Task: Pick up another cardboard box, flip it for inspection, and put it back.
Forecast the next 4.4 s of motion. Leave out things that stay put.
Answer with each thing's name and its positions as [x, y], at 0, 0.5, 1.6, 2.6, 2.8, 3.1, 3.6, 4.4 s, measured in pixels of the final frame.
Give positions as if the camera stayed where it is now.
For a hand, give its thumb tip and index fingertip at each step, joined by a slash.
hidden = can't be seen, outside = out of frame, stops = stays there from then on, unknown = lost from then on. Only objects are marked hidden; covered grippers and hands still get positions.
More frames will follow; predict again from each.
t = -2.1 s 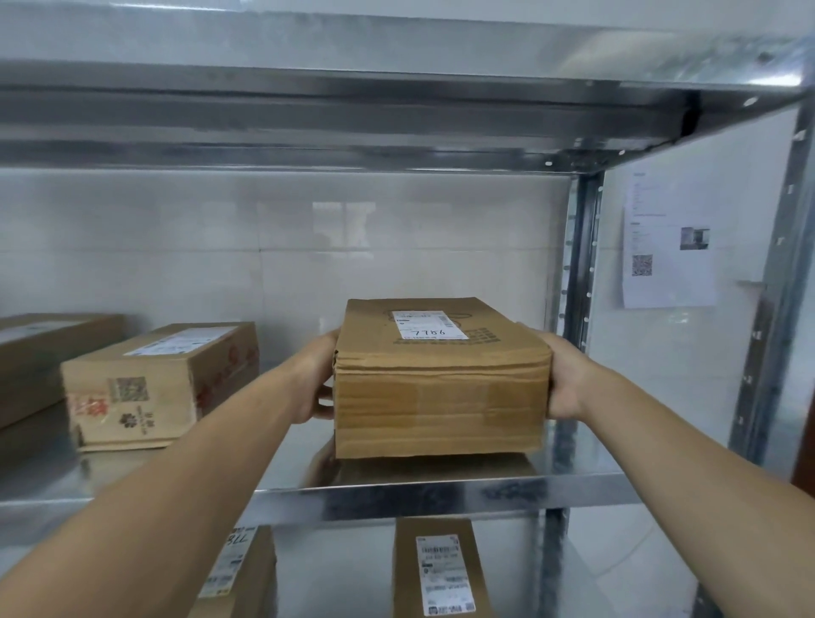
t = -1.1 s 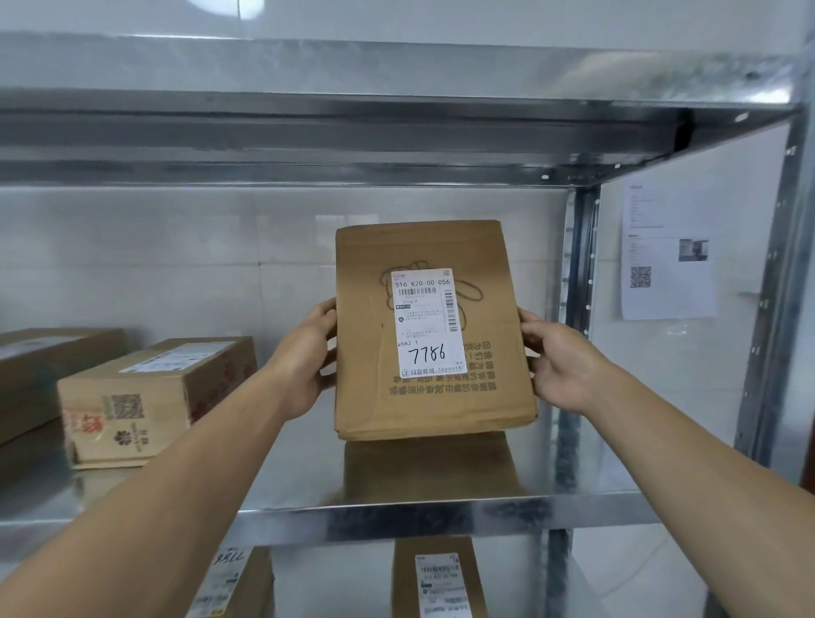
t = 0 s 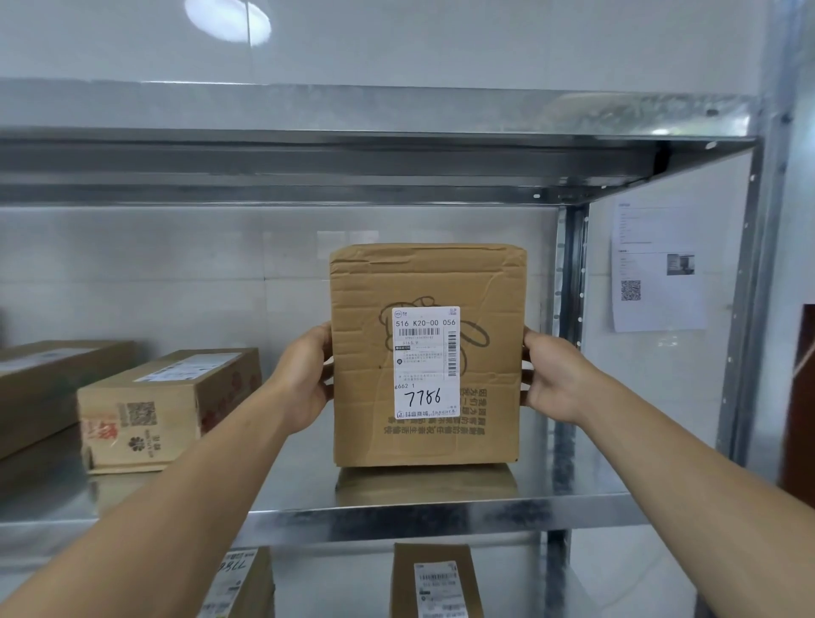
brown cardboard box labeled 7786: [428, 354] [427, 353] [422, 359] [423, 377] [422, 379] [421, 379] [422, 357] [422, 337]
left hand: [336, 334]/[363, 334] [330, 330]/[356, 329] [336, 331]/[363, 339] [342, 336]/[359, 339] [343, 338]/[360, 341] [333, 323]/[362, 344] [330, 308]/[357, 323] [319, 302]/[348, 311]
right hand: [502, 328]/[488, 337] [506, 335]/[486, 338] [505, 310]/[486, 313] [500, 315]/[479, 330] [499, 317]/[481, 338] [498, 312]/[482, 327] [502, 310]/[482, 326] [500, 308]/[490, 309]

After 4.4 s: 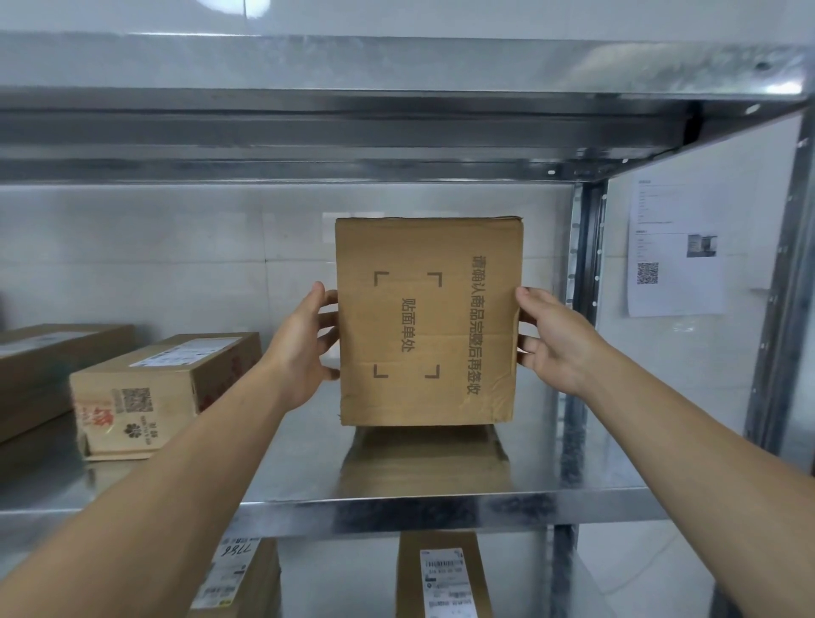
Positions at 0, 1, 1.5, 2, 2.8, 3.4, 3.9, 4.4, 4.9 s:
brown cardboard box labeled 7786: [429, 321] [438, 318] [433, 329] [447, 338] [460, 316] [447, 293] [436, 284] [431, 312] [440, 340]
left hand: [320, 284]/[352, 294] [342, 307]/[340, 283] [367, 310]/[379, 293] [407, 327]/[403, 302] [392, 301]/[414, 297] [387, 282]/[404, 273] [381, 277]/[401, 279] [382, 291]/[407, 304] [373, 300]/[394, 291]
right hand: [514, 291]/[502, 292] [531, 315]/[513, 297] [505, 302]/[511, 300] [495, 294]/[476, 296] [496, 311]/[483, 310] [486, 305]/[472, 282] [477, 311]/[468, 277] [482, 304]/[465, 290] [471, 304]/[455, 291]

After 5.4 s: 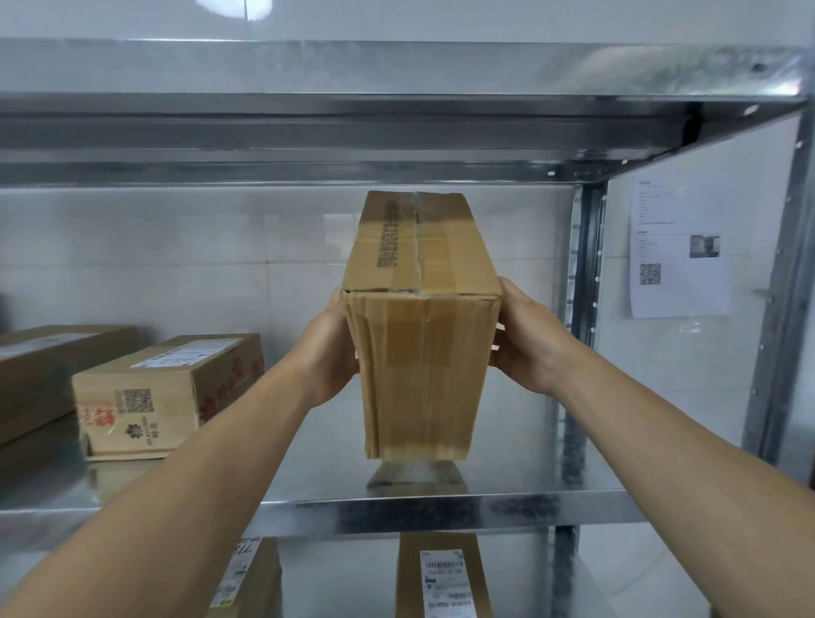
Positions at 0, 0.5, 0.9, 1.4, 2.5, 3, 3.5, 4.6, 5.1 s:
brown cardboard box labeled 7786: [420, 324] [437, 287] [440, 288] [449, 287] [453, 360] [435, 404] [434, 409] [428, 352] [421, 331]
left hand: [375, 296]/[385, 299] [383, 303]/[390, 276] [377, 310]/[380, 288] [348, 320]/[353, 325] [355, 315]/[370, 316] [356, 335]/[361, 358] [367, 355]/[365, 369] [355, 323]/[357, 327] [327, 264]/[331, 307]
right hand: [479, 282]/[457, 285] [498, 249]/[458, 277] [487, 263]/[465, 277] [531, 257]/[485, 274] [542, 340]/[534, 348] [498, 319]/[489, 366] [479, 362]/[484, 374] [485, 313]/[481, 325] [528, 249]/[497, 273]

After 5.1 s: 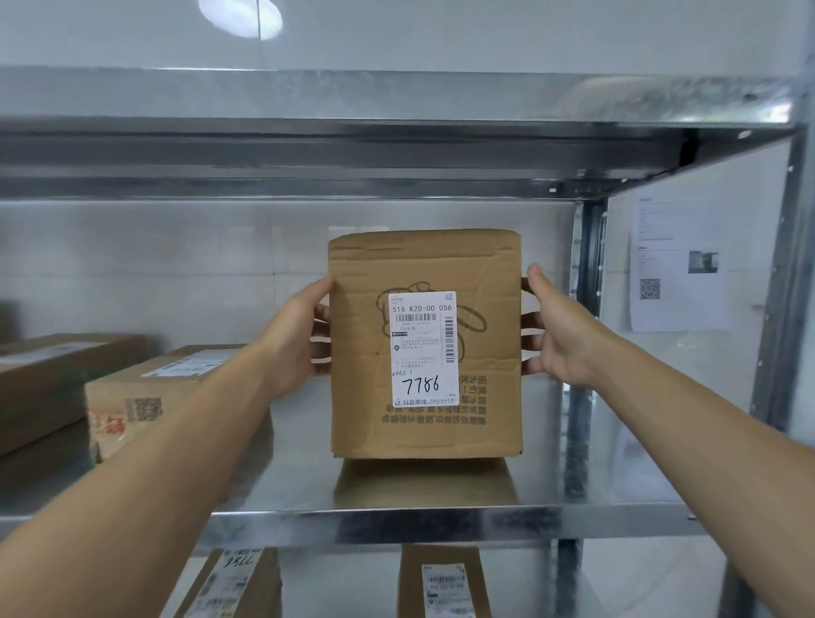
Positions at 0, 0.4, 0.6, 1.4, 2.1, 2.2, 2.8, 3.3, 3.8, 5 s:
brown cardboard box labeled 7786: [425, 344] [425, 357] [428, 358] [432, 363] [430, 348] [430, 326] [435, 376] [440, 416] [440, 417] [435, 385]
left hand: [335, 278]/[339, 320] [320, 279]/[335, 329] [320, 259]/[338, 311] [354, 277]/[359, 287] [366, 249]/[364, 268] [362, 242]/[363, 260] [348, 295]/[350, 329] [380, 366]/[383, 376] [377, 377]/[377, 382] [357, 328]/[376, 342]
right hand: [530, 265]/[499, 288] [537, 270]/[497, 293] [544, 244]/[504, 289] [494, 283]/[502, 286] [485, 247]/[489, 271] [495, 227]/[490, 261] [513, 301]/[513, 335] [481, 364]/[485, 382] [484, 377]/[488, 386] [490, 362]/[481, 367]

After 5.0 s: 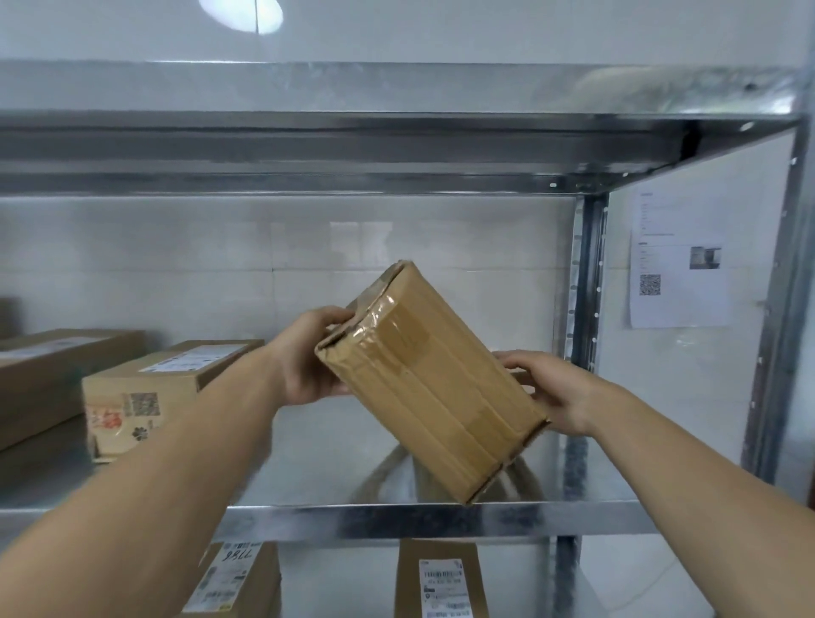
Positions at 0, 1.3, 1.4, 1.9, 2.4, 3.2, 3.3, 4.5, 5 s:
brown cardboard box labeled 7786: [430, 381] [437, 383] [438, 358] [440, 307] [442, 348] [436, 369] [436, 371] [432, 295] [442, 345]
left hand: [352, 324]/[371, 338] [393, 289]/[401, 303] [393, 278]/[400, 293] [389, 268]/[393, 286] [362, 242]/[395, 312] [406, 257]/[401, 305] [405, 268]/[401, 305] [364, 237]/[399, 298] [381, 262]/[398, 324]
right hand: [485, 359]/[477, 363] [462, 290]/[466, 306] [463, 284]/[459, 294] [474, 252]/[468, 260] [506, 245]/[466, 286] [452, 255]/[459, 301] [459, 272]/[457, 301] [487, 246]/[458, 268] [504, 263]/[471, 290]

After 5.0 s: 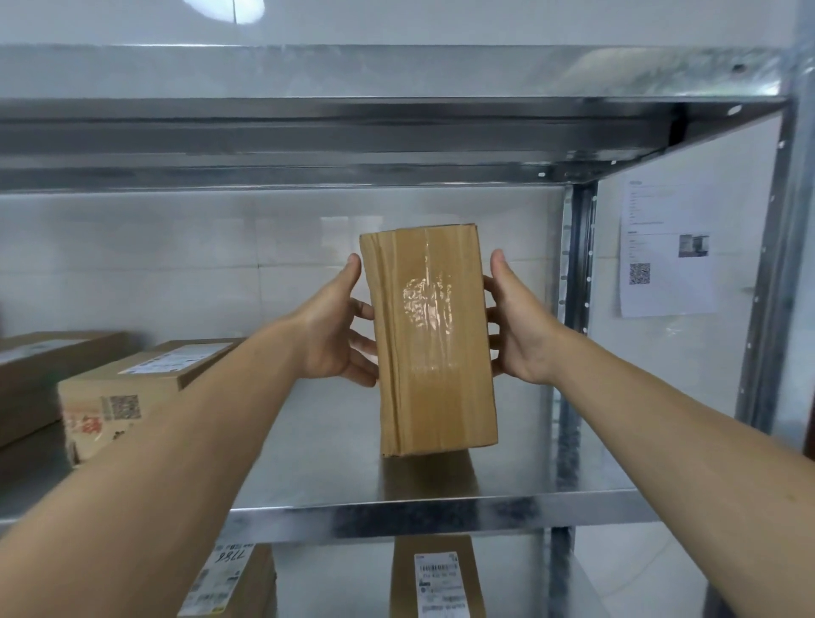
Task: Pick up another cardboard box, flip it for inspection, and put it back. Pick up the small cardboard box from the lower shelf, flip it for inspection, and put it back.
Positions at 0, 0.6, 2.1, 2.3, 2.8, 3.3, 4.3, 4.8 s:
brown cardboard box labeled 7786: [429, 339] [420, 382] [483, 375] [488, 391] [492, 400] [474, 409] hidden hidden
left hand: [367, 255]/[386, 318] [388, 281]/[383, 324] [379, 319]/[385, 359] [388, 310]/[391, 345] [389, 310]/[390, 341] [298, 294]/[297, 303] outside outside
right hand: [492, 253]/[460, 282] [441, 276]/[443, 308] [562, 344]/[544, 342] [556, 383]/[548, 388] [576, 361]/[564, 361] [370, 264]/[367, 275] outside outside

